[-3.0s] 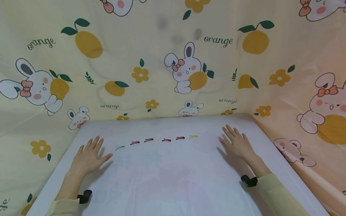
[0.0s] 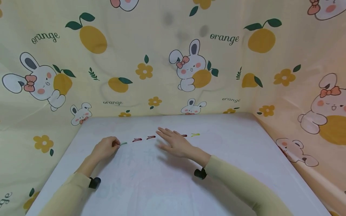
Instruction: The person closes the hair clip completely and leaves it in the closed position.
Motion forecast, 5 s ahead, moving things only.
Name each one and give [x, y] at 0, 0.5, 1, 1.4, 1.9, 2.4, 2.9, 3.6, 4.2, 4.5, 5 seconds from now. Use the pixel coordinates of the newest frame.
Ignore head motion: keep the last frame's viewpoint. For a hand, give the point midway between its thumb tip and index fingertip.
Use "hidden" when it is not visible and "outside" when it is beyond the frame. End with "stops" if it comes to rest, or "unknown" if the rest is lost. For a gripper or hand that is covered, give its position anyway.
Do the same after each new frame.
green hair clip: [123, 143] [122, 143] [123, 141] [125, 139] [131, 136] [136, 134] [146, 131] [163, 128] [171, 128] stops
left hand: [123, 146] [122, 145] [122, 143] [125, 141] [131, 139] [136, 137] [146, 132] [164, 126] [171, 127] [171, 129] [170, 131]
right hand: [161, 139] [149, 140] [139, 135] [136, 135] [137, 136] [142, 134] [153, 132] [170, 129] [177, 129] stops

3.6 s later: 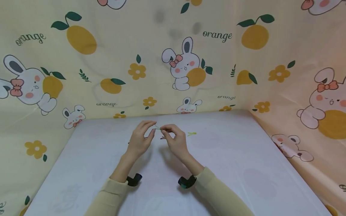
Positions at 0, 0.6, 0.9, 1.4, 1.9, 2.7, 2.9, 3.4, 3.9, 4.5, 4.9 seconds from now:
green hair clip: [158, 128] [165, 128] [165, 128] [165, 130] [164, 132] [164, 133] [164, 132] [165, 132] [166, 131] [165, 132] [160, 135]
left hand: [159, 126] [166, 127] [166, 129] [165, 131] [165, 132] [164, 132] [164, 132] [165, 131] [166, 132] [165, 132] [160, 135]
right hand: [165, 129] [172, 129] [172, 130] [172, 131] [171, 132] [171, 133] [171, 132] [172, 131] [172, 131] [170, 131] [166, 135]

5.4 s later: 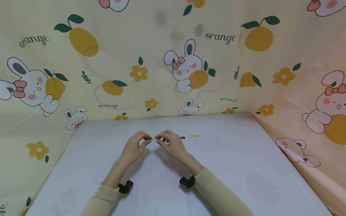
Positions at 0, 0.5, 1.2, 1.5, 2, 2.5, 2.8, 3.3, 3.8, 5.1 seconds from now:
green hair clip: [154, 140] [145, 144] [137, 150] stops
left hand: [154, 140] [145, 145] [137, 150] [137, 151] [137, 152] [137, 152] [137, 152] [136, 150] [133, 144] [135, 143]
right hand: [159, 140] [150, 144] [144, 150] [142, 151] [142, 152] [142, 151] [143, 151] [143, 148] [149, 137] [142, 139]

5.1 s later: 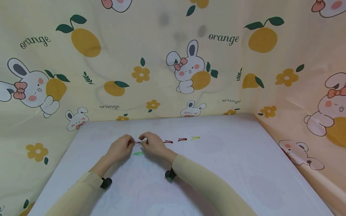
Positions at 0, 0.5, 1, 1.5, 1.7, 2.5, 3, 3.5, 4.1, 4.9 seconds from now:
red hair clip: [137, 143] [138, 140] [140, 138] [145, 134] [148, 134] [164, 136] [168, 138] stops
left hand: [136, 144] [137, 141] [140, 139] [146, 135] [150, 133] [165, 137] [168, 139] stops
right hand: [144, 141] [144, 140] [147, 137] [153, 134] [156, 134] [172, 136] [175, 138] stops

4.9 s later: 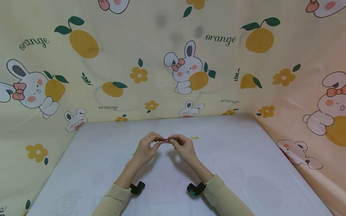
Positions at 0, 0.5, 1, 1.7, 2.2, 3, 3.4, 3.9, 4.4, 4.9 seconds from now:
red hair clip: [166, 140] [165, 140] [162, 139] [154, 140] [150, 146] [149, 152] stops
left hand: [167, 141] [166, 141] [162, 139] [156, 141] [151, 146] [149, 153] [149, 153] [149, 153] [148, 145] [146, 141]
right hand: [173, 139] [172, 139] [168, 139] [161, 141] [157, 146] [155, 152] [155, 153] [156, 152] [158, 148] [159, 138]

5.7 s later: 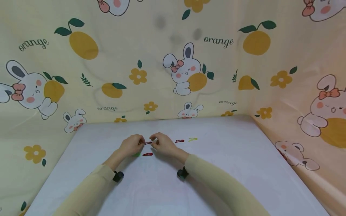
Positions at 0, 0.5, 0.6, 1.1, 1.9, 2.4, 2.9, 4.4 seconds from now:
red hair clip: [148, 143] [147, 143] [148, 142] [148, 142] [152, 136] [160, 135] [166, 135] [168, 138]
left hand: [147, 145] [147, 144] [147, 144] [148, 143] [152, 137] [159, 135] [166, 135] [167, 138]
right hand: [154, 141] [154, 142] [153, 142] [154, 141] [160, 137] [167, 135] [174, 134] [175, 137]

